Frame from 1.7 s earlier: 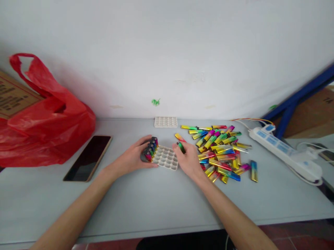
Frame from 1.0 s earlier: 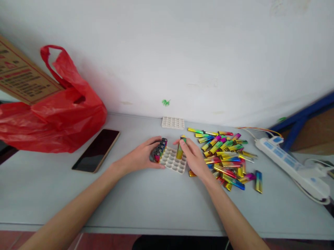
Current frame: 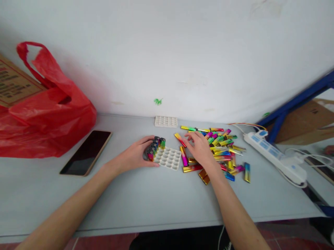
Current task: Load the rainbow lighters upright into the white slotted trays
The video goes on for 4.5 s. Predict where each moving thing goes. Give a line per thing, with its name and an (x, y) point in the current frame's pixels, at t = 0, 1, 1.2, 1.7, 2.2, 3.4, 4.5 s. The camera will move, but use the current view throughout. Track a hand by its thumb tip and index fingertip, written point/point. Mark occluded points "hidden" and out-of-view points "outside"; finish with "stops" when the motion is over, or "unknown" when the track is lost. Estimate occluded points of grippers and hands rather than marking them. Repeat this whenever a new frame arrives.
red and gold lighter: (181, 140) (184, 145) (181, 146) (179, 148) (176, 145) (161, 143) (160, 143)
right hand: (181, 139)/(182, 139) (182, 132)/(179, 140) (169, 141)/(179, 152) (168, 143)/(178, 155) (169, 142)/(169, 147) (160, 144)/(163, 144) (181, 165)/(186, 157)

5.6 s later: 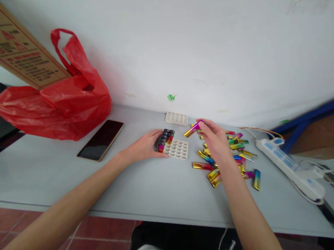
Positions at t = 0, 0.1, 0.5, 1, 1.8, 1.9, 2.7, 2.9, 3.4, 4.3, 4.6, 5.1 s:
white slotted tray: (174, 149) (174, 148) (173, 148) (172, 148) (173, 148) (173, 149) (171, 150) (173, 147) (172, 147) (173, 148) (175, 146) (181, 142)
magenta and gold lighter: (193, 129) (194, 129) (190, 139) (188, 144) (185, 137) (181, 141) (169, 141) (180, 137) stops
magenta and gold lighter: hidden hidden hidden hidden hidden hidden hidden hidden (212, 139) (197, 139) (192, 138) (197, 142)
left hand: (170, 158)/(168, 136) (170, 158)/(168, 136) (169, 158)/(167, 137) (169, 157)/(166, 137) (170, 157)/(168, 137) (169, 157)/(167, 136) (168, 155)/(166, 136) (168, 154)/(166, 136) (167, 154)/(165, 135) (168, 155)/(166, 135) (171, 154)/(167, 135) (179, 150)/(175, 132)
right hand: (198, 124)/(196, 122) (200, 121)/(196, 123) (187, 129)/(184, 141) (185, 136)/(186, 152) (182, 137)/(178, 141) (177, 141)/(178, 143) (169, 144)/(173, 147) (191, 134)/(190, 137) (207, 141)/(214, 132) (198, 134)/(194, 134) (192, 132)/(188, 140) (192, 137)/(197, 147)

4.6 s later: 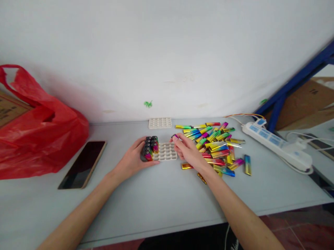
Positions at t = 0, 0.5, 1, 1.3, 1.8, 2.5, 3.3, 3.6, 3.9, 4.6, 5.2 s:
white slotted tray: (163, 151) (168, 146) (168, 149) (168, 149) (167, 153) (167, 150) (169, 149) (169, 149) (169, 149) stops
magenta and gold lighter: (176, 141) (184, 143) (182, 143) (178, 141) (168, 147) (163, 148) (160, 147) stops
blue and gold lighter: hidden hidden hidden hidden hidden (196, 136) (196, 131) (182, 144) (180, 142) (179, 147) (170, 145)
left hand: (159, 161)/(153, 143) (167, 155)/(161, 138) (166, 157)/(160, 140) stops
right hand: (171, 136)/(172, 144) (175, 140)/(182, 149) (174, 141)/(182, 149) (171, 140)/(176, 146) (165, 148)/(167, 150) (165, 149)/(167, 148) (190, 130)/(189, 129) (181, 131)/(181, 138) (173, 136)/(174, 145) (176, 137)/(180, 155) (166, 145)/(168, 150)

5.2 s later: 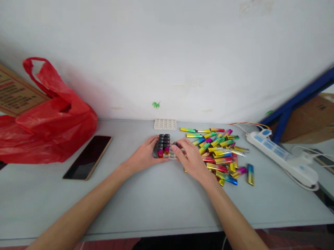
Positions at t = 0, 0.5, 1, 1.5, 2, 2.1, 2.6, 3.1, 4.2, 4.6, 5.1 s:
white slotted tray: (171, 153) (171, 152) (170, 148) (170, 150) (169, 152) (170, 153) (169, 153) (170, 154) (171, 160) stops
blue and gold lighter: (175, 147) (171, 150) (165, 151) (163, 153) stops
green and gold lighter: hidden hidden hidden hidden (219, 135) (220, 135) (181, 136) (187, 142) (174, 142) stops
left hand: (169, 159)/(165, 141) (168, 159)/(165, 141) (164, 155)/(163, 141) (165, 156)/(162, 142) (164, 157)/(162, 142) (163, 158)/(163, 142) (165, 162)/(164, 141) (165, 161)/(164, 142) (165, 166)/(163, 146) (164, 165)/(163, 146) (164, 164)/(163, 146)
right hand: (172, 145)/(172, 151) (168, 151)/(169, 153) (161, 150)/(171, 156) (223, 137)/(223, 136) (212, 137)/(215, 131) (213, 134)/(214, 127) (176, 133)/(176, 141) (178, 141)/(185, 152) (172, 143)/(178, 151) (173, 148)/(175, 147) (197, 138)/(194, 133)

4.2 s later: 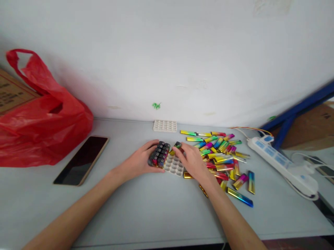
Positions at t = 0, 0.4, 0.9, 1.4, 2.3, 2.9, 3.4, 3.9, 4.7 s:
green and gold lighter: hidden hidden (196, 146) (196, 146) (189, 147) (189, 142) (189, 148) (188, 151) (188, 151)
right hand: (172, 147)/(178, 155) (172, 152)/(175, 151) (198, 141)/(194, 135) (194, 144)/(192, 144) (183, 149)/(188, 138) (186, 141)/(190, 132) (183, 143)/(183, 143) (186, 140)/(189, 158) (187, 139)/(178, 148)

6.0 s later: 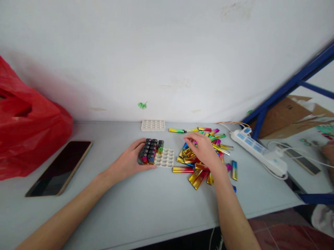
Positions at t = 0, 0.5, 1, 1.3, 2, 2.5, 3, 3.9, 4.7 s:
blue and gold lighter: (184, 149) (184, 149) (181, 151) (177, 145) (175, 148) (177, 148) (176, 146) (163, 152) (159, 152)
right hand: (185, 140)/(182, 141) (179, 149)/(182, 144) (177, 146)/(181, 144) (175, 144)/(175, 143) (174, 134)/(176, 154) (174, 136)/(176, 156) (176, 135)/(172, 152) (160, 154)/(159, 155) (183, 133)/(180, 127)

